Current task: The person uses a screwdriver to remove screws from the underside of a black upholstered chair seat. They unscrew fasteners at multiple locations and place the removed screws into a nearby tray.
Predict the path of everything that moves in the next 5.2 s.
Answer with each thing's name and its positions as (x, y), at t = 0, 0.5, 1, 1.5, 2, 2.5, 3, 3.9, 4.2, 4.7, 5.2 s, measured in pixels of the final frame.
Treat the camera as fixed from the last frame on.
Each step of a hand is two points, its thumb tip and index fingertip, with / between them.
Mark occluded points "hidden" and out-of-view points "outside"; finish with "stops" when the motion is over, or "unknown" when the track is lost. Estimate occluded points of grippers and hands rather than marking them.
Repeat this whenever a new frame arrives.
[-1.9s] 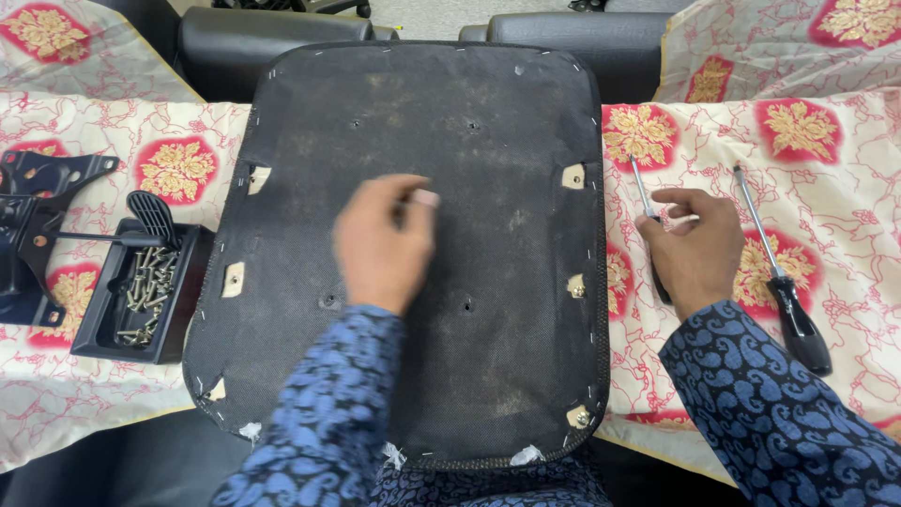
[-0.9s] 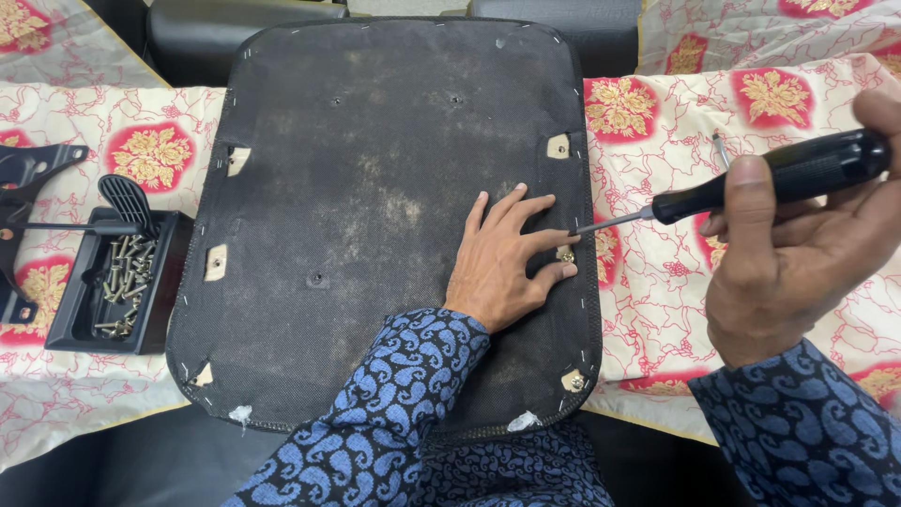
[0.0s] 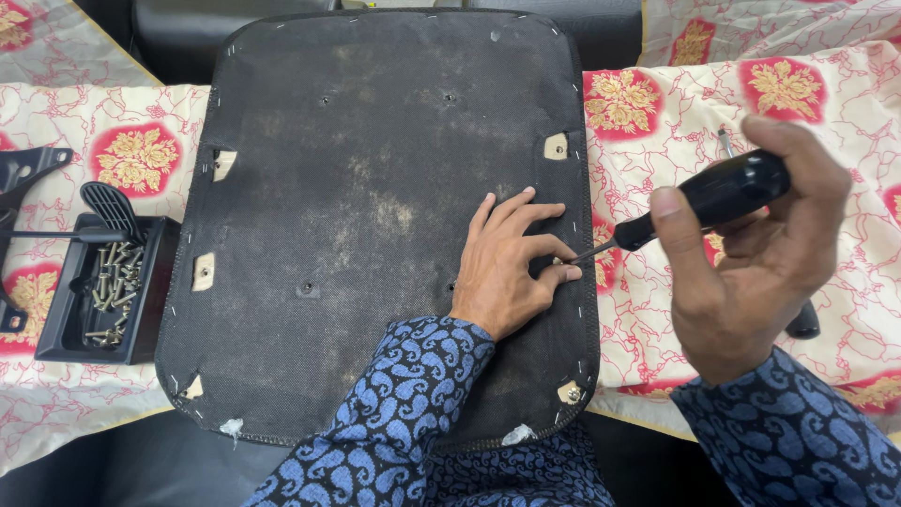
black-handled screwdriver: (667, 220) (644, 203) (638, 216) (622, 204) (606, 198) (606, 185) (595, 186) (533, 184) (546, 204) (586, 212) (585, 213)
small brass screw: (559, 263) (583, 260) (610, 264) (577, 253) (525, 238) (510, 218) (489, 225) (474, 249) (469, 257) (491, 276) (508, 288)
left hand: (575, 278)/(568, 266) (576, 277)/(565, 264) (580, 277)/(566, 263) (574, 273)/(565, 259) (572, 264)/(566, 251) (568, 264)/(565, 251) (570, 261)/(561, 250) (563, 261)/(559, 246) (570, 266)/(569, 251) (574, 265)/(567, 253) (566, 264)/(556, 250)
right hand: (666, 202)/(748, 155) (636, 181)/(687, 120) (622, 195)/(649, 140) (646, 167)/(660, 143) (641, 153)/(647, 140) (647, 145)/(659, 130) (649, 162)/(647, 125) (560, 160)/(577, 129) (589, 165)/(592, 137) (648, 167)/(641, 118) (616, 161)/(635, 109)

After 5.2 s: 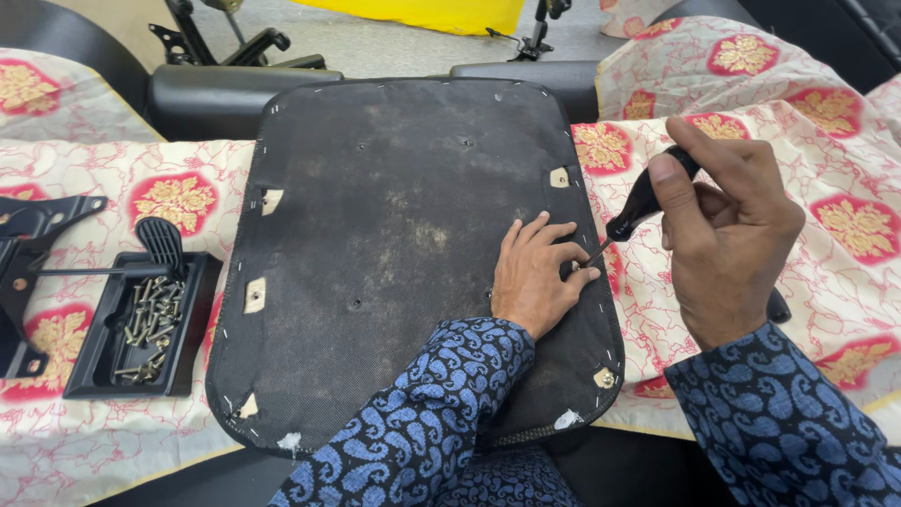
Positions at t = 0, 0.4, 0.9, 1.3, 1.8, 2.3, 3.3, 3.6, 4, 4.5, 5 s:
black-handled screwdriver: (636, 204) (643, 206) (649, 209) (660, 217) (660, 228) (660, 225) stops
right hand: (660, 162)/(672, 124) (667, 148)/(674, 141) (689, 157)/(680, 138) (719, 172)/(696, 137) (713, 177)/(703, 143) (702, 182)/(699, 142) (694, 161)/(698, 135) (713, 173)/(693, 145) (709, 174)/(688, 142) (719, 167)/(692, 145) (731, 170)/(701, 139)

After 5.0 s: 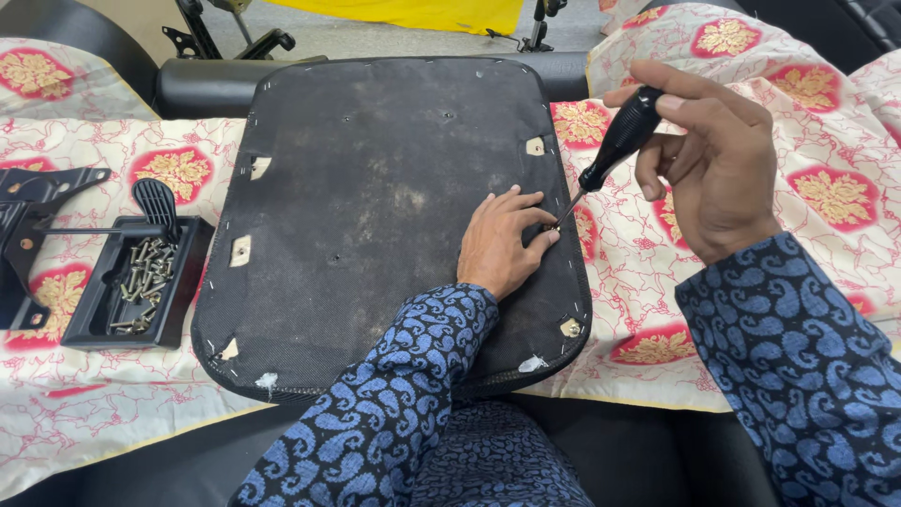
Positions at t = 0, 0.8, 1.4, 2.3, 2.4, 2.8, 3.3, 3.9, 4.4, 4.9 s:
right hand: (669, 104)/(644, 78) (651, 100)/(655, 66) (660, 113)/(645, 73) (661, 85)/(656, 66) (654, 91)/(647, 62) (671, 74)/(659, 63) (671, 88)/(666, 66) (657, 84)/(656, 60) (678, 75)/(664, 66) (690, 86)/(667, 68)

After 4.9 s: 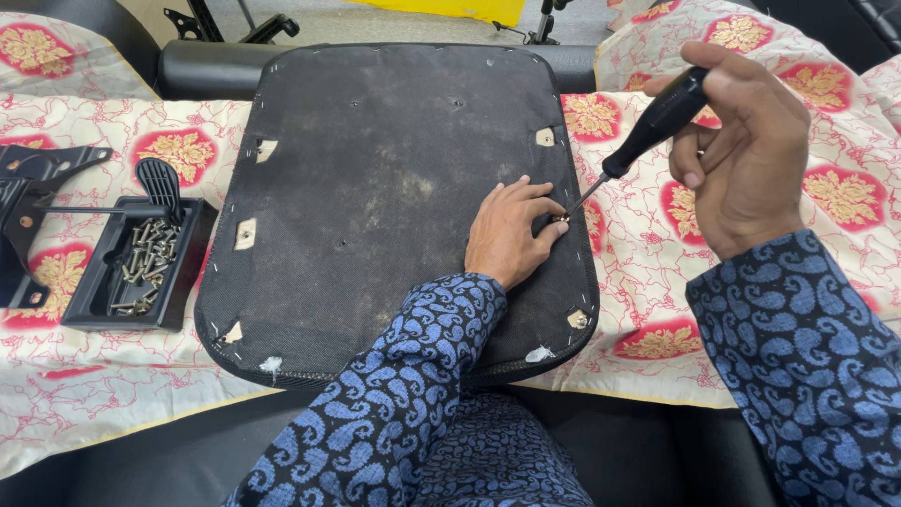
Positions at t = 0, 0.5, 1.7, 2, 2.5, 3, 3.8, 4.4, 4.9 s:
black-handled screwdriver: (633, 146) (625, 149) (627, 153) (641, 151) (611, 138) (619, 142) stops
left hand: (562, 228)/(560, 216) (563, 228)/(560, 216) (562, 229)/(559, 216) (561, 246)/(560, 213) stops
right hand: (713, 76)/(689, 58) (708, 74)/(676, 64) (684, 83)/(671, 62) (712, 92)/(696, 64) (660, 84)/(641, 60) (681, 91)/(663, 54) (661, 88)/(667, 62) (660, 86)/(664, 54) (668, 87)/(668, 57)

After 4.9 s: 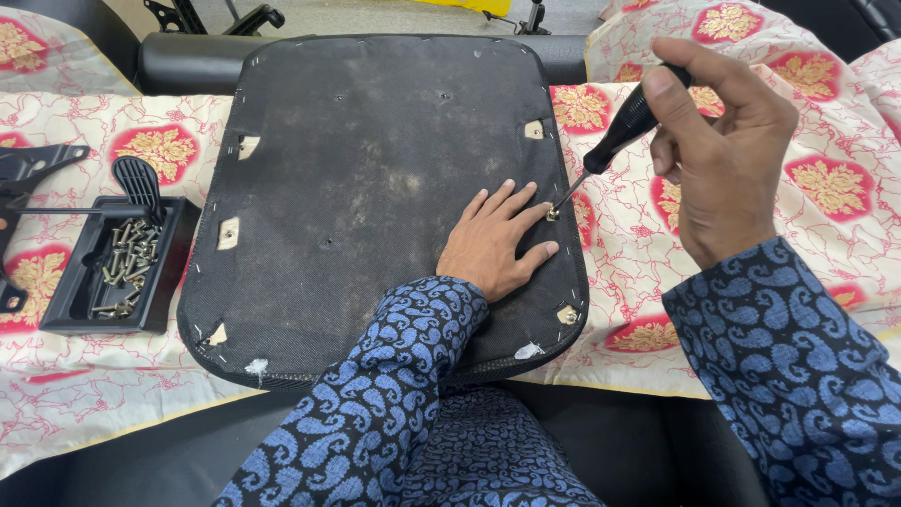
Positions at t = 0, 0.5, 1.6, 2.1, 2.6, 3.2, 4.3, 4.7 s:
right hand: (659, 81)/(659, 50) (667, 82)/(669, 48) (672, 77)/(663, 35) (681, 76)/(669, 41) (694, 75)/(675, 47) (694, 70)/(675, 40) (687, 74)/(667, 44) (699, 72)/(678, 42)

